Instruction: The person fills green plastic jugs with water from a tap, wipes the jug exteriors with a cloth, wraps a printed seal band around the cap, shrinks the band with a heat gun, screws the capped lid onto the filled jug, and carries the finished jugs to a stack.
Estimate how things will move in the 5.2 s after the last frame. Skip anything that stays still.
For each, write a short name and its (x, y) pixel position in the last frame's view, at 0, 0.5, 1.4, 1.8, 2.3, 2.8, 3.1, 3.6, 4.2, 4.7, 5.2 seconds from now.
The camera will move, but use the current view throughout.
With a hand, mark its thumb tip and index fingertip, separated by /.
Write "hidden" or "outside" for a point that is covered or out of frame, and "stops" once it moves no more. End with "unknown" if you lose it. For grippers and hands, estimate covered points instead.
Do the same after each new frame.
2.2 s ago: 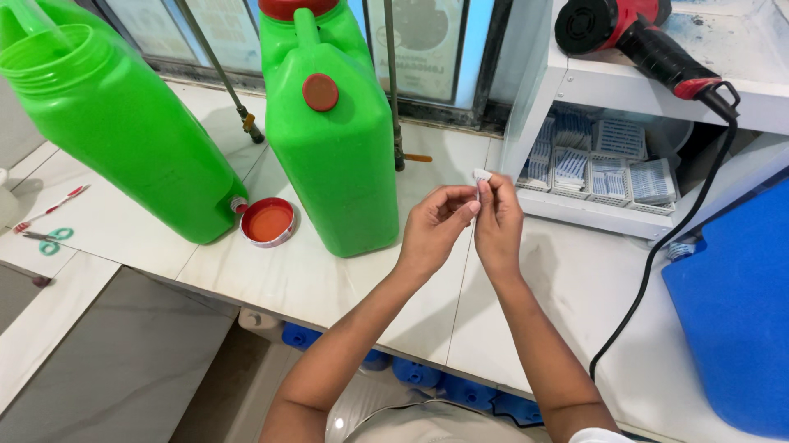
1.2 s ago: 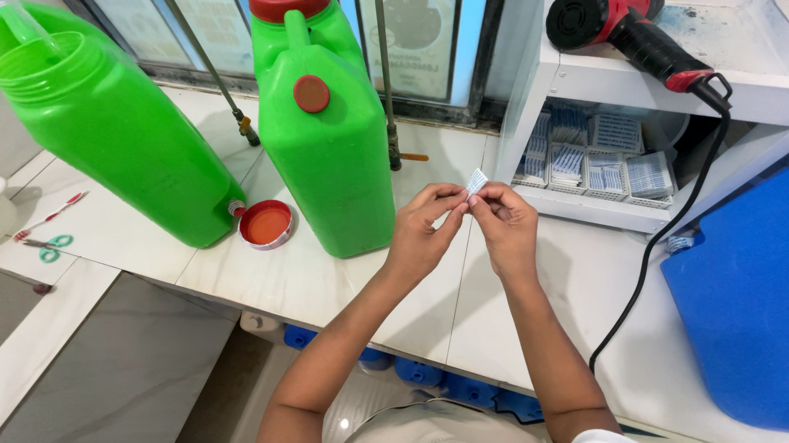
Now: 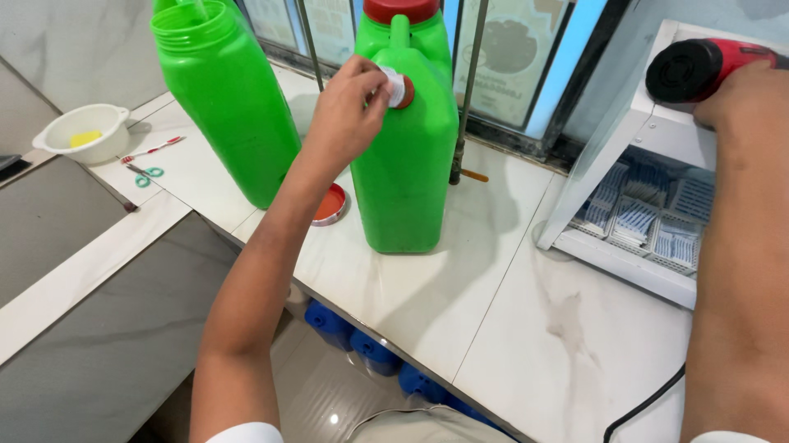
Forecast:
small printed seal band: (392, 86) (394, 91) (397, 100) (395, 95) (398, 97) (398, 97) (398, 97) (277, 7) hidden hidden (391, 8)
red and black heat gun: (709, 68) (757, 51) (568, 194) (545, 182) (543, 196) (649, 157) (774, 67) (735, 83) (712, 85) stops
green plastic jug: (404, 141) (404, 141) (404, 141) (404, 141) (404, 141) (404, 141) (406, 138) (390, 156) (443, 169) stops
plain red screw lid: (401, 9) (401, 9) (401, 9) (401, 9) (401, 9) (401, 9) (401, 9) (495, 71) (455, 114) (453, 103) (457, 99)
left hand: (387, 88)/(386, 85) (401, 106)/(402, 96) (393, 116)/(397, 48) (394, 117)/(393, 47) (359, 128)/(358, 49) (334, 36)/(337, 28) (413, 48)/(400, 50) (381, 50)/(389, 31) (427, 47)/(433, 41) (447, 51)/(452, 34) (451, 43)/(457, 29)
right hand: (699, 107)/(740, 81) (722, 96)/(739, 89) (546, 237)/(526, 230) (527, 228)/(508, 226) (524, 242)/(508, 233) (609, 197)/(606, 195) (727, 108)/(740, 105) (713, 56)/(719, 50) (407, 110)/(424, 75) (426, 106)/(430, 69) (420, 99)/(431, 84)

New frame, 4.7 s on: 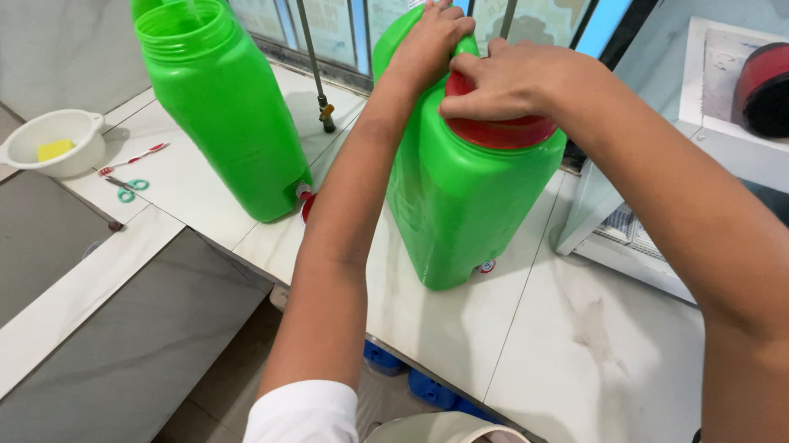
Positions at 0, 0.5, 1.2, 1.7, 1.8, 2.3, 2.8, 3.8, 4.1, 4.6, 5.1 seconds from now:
green plastic jug: (466, 178) (468, 178) (467, 177) (462, 178) (461, 176) (459, 171) (451, 172) (461, 170) stops
plain red screw lid: (499, 117) (506, 113) (508, 106) (506, 111) (505, 106) (583, 226) (528, 291) stops
left hand: (467, 48)/(473, 30) (471, 39)/(478, 24) (463, 51)/(469, 32) (458, 54)/(462, 39) (458, 55)/(462, 40) (452, 49)/(454, 42) (433, 52)/(444, 20) (367, 252)/(367, 227) (353, 257)/(357, 236) (137, 330)/(134, 308) outside
right hand: (457, 116)/(456, 72) (450, 107)/(457, 88) (489, 144)/(452, 80) (464, 141)/(445, 72) (478, 141)/(444, 79) (624, 208)/(596, 189) (520, 221)/(515, 220) (517, 140)/(494, 138) (613, 233)/(595, 207) (196, 298)/(180, 292) (81, 325)/(68, 326)

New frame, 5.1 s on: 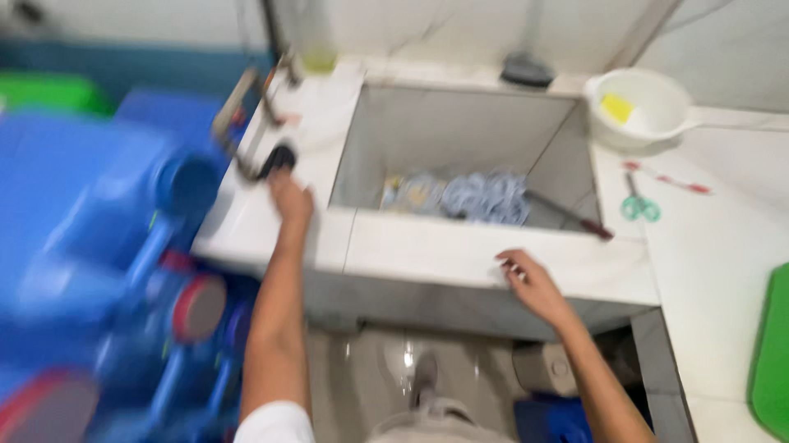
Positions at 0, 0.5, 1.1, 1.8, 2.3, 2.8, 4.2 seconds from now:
blue and black cloth: (280, 160) (399, 158) (542, 174) (544, 178) (736, 367) outside outside
left hand: (318, 179)/(284, 154) (386, 166)/(381, 162) (532, 212)/(540, 191) (528, 212)/(519, 199) (725, 326)/(752, 317) outside outside
right hand: (506, 268)/(498, 257) (484, 205)/(490, 188) (535, 166)/(544, 161) (579, 156)/(560, 166) (684, 381)/(717, 366) outside outside

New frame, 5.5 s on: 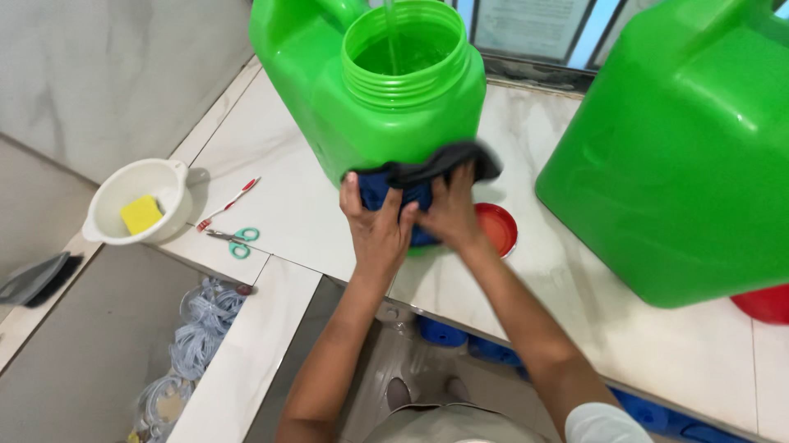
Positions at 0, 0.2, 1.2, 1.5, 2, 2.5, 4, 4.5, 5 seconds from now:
red lid with printed seal band: (496, 230) (496, 230) (483, 262) (409, 292) (274, 301) (149, 365) outside outside outside
blue and black cloth: (413, 182) (437, 165) (480, 181) (489, 184) (502, 219) (333, 232) (275, 226) stops
left hand: (413, 201)/(398, 182) (416, 231)/(398, 202) (453, 257)/(443, 250) (379, 294)/(369, 277) (236, 315)/(248, 310) (121, 380)/(138, 368) outside outside outside
right hand: (403, 207)/(431, 163) (411, 209)/(431, 149) (401, 65)/(387, 70) (467, 165)/(466, 159) (466, 237)/(476, 210) (290, 242)/(306, 222) outside outside outside

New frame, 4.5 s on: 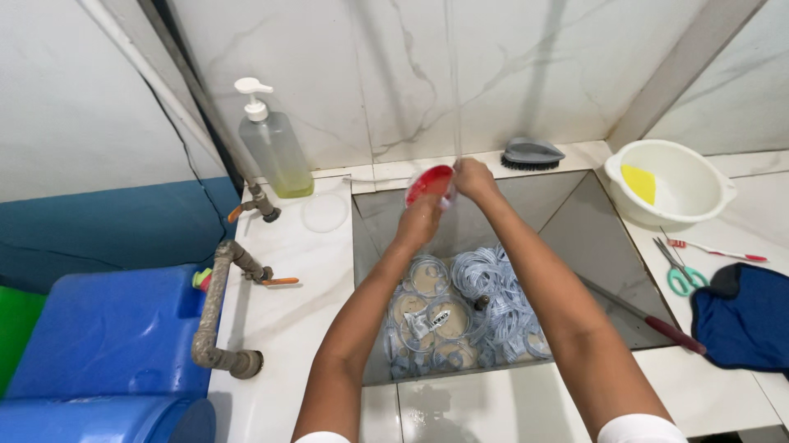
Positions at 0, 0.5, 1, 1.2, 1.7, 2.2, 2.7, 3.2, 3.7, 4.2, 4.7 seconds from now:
red lid with printed seal band: (430, 186) (450, 213) (482, 253) (508, 274) (752, 393) outside outside outside outside outside outside
left hand: (449, 198)/(448, 193) (441, 184)/(448, 187) (276, 233)/(237, 223) (393, 245)/(373, 219) (744, 432)/(772, 358) outside outside unknown
right hand: (447, 162)/(449, 161) (443, 210)/(436, 180) (482, 254)/(497, 237) (510, 263)/(521, 257) outside/(764, 406) outside outside outside outside outside outside

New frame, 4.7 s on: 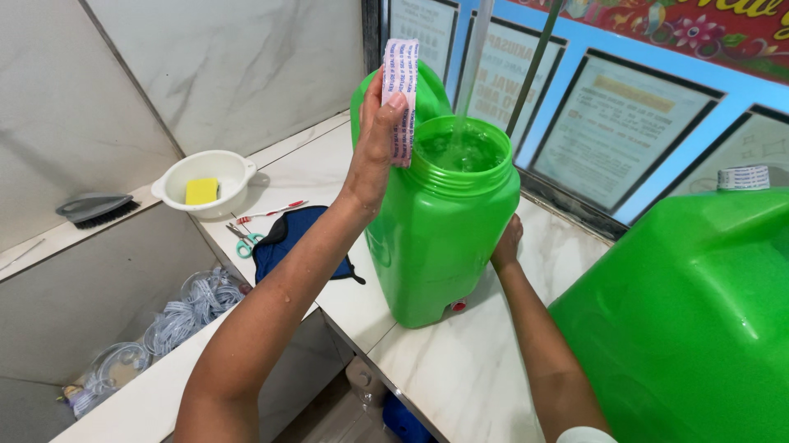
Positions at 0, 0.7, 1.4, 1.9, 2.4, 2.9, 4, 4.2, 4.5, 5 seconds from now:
red lid with printed seal band: (399, 102) (455, 111) (469, 155) (467, 149) (467, 147) (469, 149) (460, 149) (460, 149) (469, 158) (460, 164)
left hand: (396, 103)/(384, 65) (463, 139)/(435, 88) (457, 151)/(470, 132) (418, 122)/(398, 110) (436, 138)/(405, 118) (438, 146)/(420, 117) (394, 110)/(392, 109) (269, 131)/(261, 115) (404, 116)/(429, 86) (439, 119)/(435, 110)
right hand: (470, 213)/(488, 192) (540, 142)/(541, 129) (519, 134)/(496, 127) (537, 96)/(506, 117) (519, 91)/(481, 113) (506, 91)/(480, 115) (585, 198)/(547, 180) (541, 238)/(515, 229) (496, 286)/(478, 285) (497, 294)/(472, 284)

